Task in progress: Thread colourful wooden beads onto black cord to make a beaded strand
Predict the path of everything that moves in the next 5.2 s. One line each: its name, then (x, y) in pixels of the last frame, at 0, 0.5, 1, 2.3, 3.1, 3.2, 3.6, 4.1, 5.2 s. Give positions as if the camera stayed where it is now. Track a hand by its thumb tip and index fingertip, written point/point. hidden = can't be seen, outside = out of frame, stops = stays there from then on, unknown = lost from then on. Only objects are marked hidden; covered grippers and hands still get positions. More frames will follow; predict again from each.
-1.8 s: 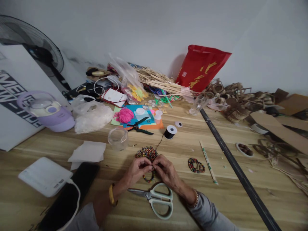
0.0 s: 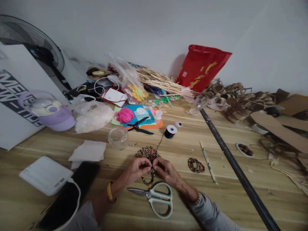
left hand: (152, 169)/(151, 170) (153, 172)/(151, 170) (151, 168)/(152, 168) (150, 168)/(153, 170) (148, 165)/(151, 168) (148, 166)/(150, 168) (147, 165)/(150, 167) (148, 166)/(150, 168) (152, 171)/(155, 166)
right hand: (153, 167)/(154, 170) (154, 168)/(155, 171) (153, 168)/(155, 171) (153, 167)/(155, 169) (155, 166)/(157, 169) (155, 166)/(157, 169) (155, 166)/(157, 169) (157, 163)/(159, 163) (153, 168)/(155, 170)

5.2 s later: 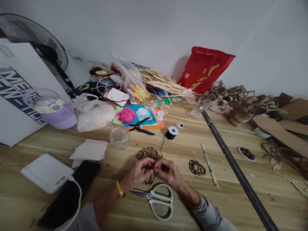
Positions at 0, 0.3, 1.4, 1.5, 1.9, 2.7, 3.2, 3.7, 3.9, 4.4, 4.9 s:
left hand: (153, 172)/(156, 167) (157, 174)/(155, 171) (157, 173)/(153, 171) (157, 172)/(153, 171) (157, 171)/(153, 171) (154, 165)/(152, 167) (154, 163)/(152, 167) (153, 162)/(151, 167) (153, 161)/(151, 166) (153, 164)/(151, 166) (154, 164)/(153, 167)
right hand: (154, 169)/(156, 171) (155, 168)/(156, 170) (155, 168)/(155, 173) (155, 168)/(156, 172) (154, 169)/(155, 173) (155, 166)/(153, 166) (154, 168)/(155, 174) (155, 172)/(158, 178) (154, 169)/(157, 176) (155, 167)/(154, 169) (156, 165)/(157, 169)

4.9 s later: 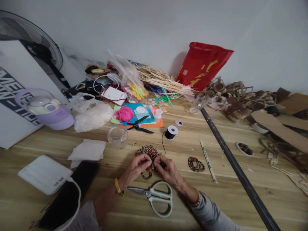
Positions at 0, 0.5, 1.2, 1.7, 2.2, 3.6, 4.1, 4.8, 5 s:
colourful beaded strand on black cord: (147, 174) (147, 174) (148, 173) (148, 174) (148, 174) (149, 173) (149, 174) (153, 180) (154, 180)
left hand: (153, 162)/(151, 165) (153, 164)/(151, 165) (153, 166)/(153, 164) (153, 166)/(151, 165) (153, 167)/(153, 166) (153, 164)/(150, 166) (154, 164)/(152, 167) (161, 171)/(158, 174) (162, 170)/(159, 174)
right hand: (155, 163)/(156, 167) (154, 164)/(155, 168) (155, 164)/(155, 162) (154, 167)/(151, 167) (155, 167)/(152, 169) (155, 163)/(151, 162) (162, 154)/(161, 163) (163, 151)/(166, 163) (163, 150)/(166, 163)

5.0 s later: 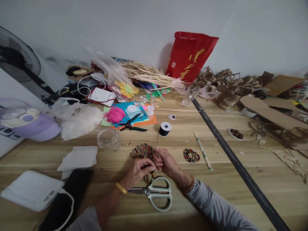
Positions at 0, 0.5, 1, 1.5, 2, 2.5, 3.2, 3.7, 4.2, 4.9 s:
colourful beaded strand on black cord: (149, 178) (148, 177) (148, 178) (148, 180) (145, 181) (145, 179) (145, 177) (142, 179) (145, 184) (145, 181)
left hand: (157, 168)/(155, 171) (155, 166)/(152, 167) (154, 166)/(152, 166) (152, 168)/(150, 169) (150, 168)/(149, 169) (152, 167)/(150, 168) (153, 167)/(152, 164) (151, 168)/(148, 168) (152, 173)/(152, 174) (151, 169)/(151, 172)
right hand: (156, 147)/(161, 159) (158, 148)/(160, 159) (158, 150)/(160, 160) (156, 153)/(159, 165) (155, 154)/(159, 168) (156, 153)/(159, 166) (159, 149)/(157, 156) (171, 156)/(170, 155) (162, 160)/(161, 160) (157, 157)/(153, 156)

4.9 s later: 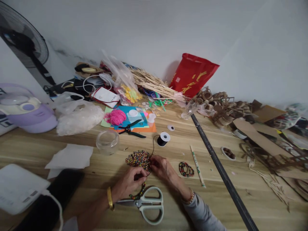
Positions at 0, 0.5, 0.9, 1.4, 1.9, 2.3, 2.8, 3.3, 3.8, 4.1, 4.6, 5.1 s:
colourful beaded strand on black cord: (139, 191) (137, 188) (138, 186) (139, 184) (139, 184) (136, 186) (136, 187) (136, 189) (135, 191) (132, 201) stops
spool of black cord: (163, 139) (163, 139) (163, 139) (163, 139) (163, 139) (163, 139) (163, 139) (163, 139) (163, 139) (162, 139) (165, 134) (166, 131)
left hand: (147, 179)/(146, 181) (147, 175)/(144, 176) (146, 171)/(144, 174) (146, 171)/(147, 172) (147, 174)/(145, 175) (145, 174)/(142, 175) (145, 174)/(143, 176) (145, 176)/(142, 176) (143, 185)/(141, 185) (141, 199)/(138, 197) (139, 198)/(138, 195) (138, 195)/(137, 194)
right hand: (153, 166)/(149, 165) (155, 162)/(152, 162) (148, 171)/(144, 167) (150, 167)/(149, 169) (150, 168)/(149, 171) (148, 172)/(148, 178) (146, 173)/(148, 182) (147, 174)/(148, 183) (161, 147)/(167, 135) (160, 140)/(166, 133) (162, 136)/(167, 127) (165, 130)/(169, 122)

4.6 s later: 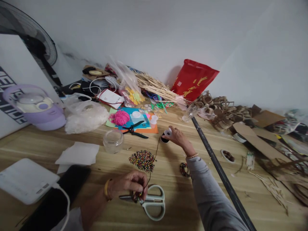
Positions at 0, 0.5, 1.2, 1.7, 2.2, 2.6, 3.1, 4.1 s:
colourful beaded strand on black cord: (136, 196) (136, 195) (139, 193) (144, 203) (143, 175) (142, 181) (141, 181) (144, 180)
scissors with pale handles: (144, 200) (144, 200) (144, 200) (144, 200) (144, 200) (149, 201) (166, 189) (164, 180)
left hand: (145, 192)/(143, 190) (143, 189)/(142, 189) (145, 185)/(143, 186) (149, 198)/(146, 200) (146, 165)/(147, 164) (144, 165)/(148, 164) (137, 177)/(136, 177) (145, 176)/(143, 174)
right hand: (164, 137)/(169, 129) (167, 131)/(171, 124) (167, 135)/(169, 124) (166, 139)/(168, 128) (154, 208)/(147, 199) (160, 207)/(149, 197) (169, 200)/(161, 185) (169, 189)/(161, 181)

